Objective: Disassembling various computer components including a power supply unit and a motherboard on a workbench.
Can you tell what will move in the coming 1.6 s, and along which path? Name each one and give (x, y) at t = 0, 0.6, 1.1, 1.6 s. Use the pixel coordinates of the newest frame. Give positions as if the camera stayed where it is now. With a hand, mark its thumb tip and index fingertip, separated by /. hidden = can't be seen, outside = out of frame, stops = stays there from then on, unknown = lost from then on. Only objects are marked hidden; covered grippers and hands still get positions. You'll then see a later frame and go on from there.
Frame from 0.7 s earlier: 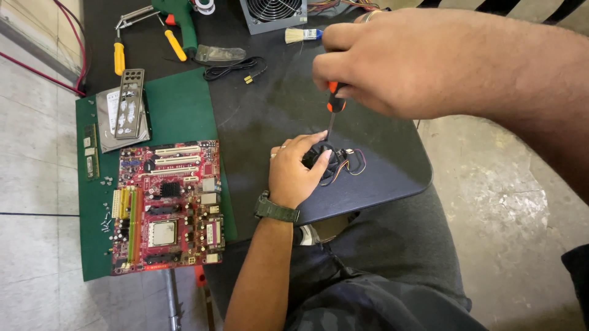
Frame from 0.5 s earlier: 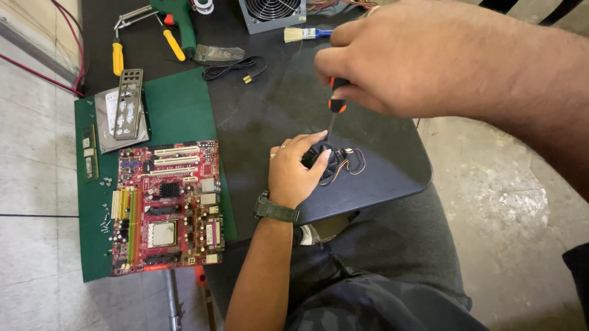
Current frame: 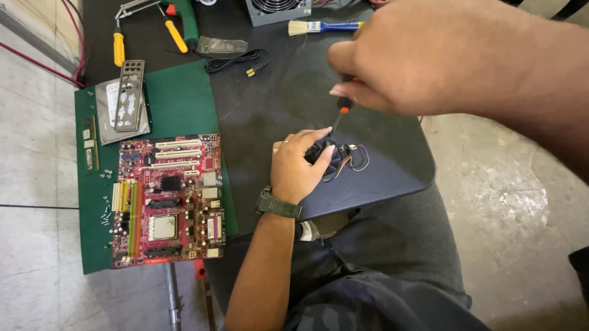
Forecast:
orange and black screwdriver: (344, 104) (338, 100) (341, 97) (357, 82)
right hand: (343, 93)/(374, 70) (380, 79)/(343, 95) (389, 70)/(348, 88) (391, 66)/(360, 69)

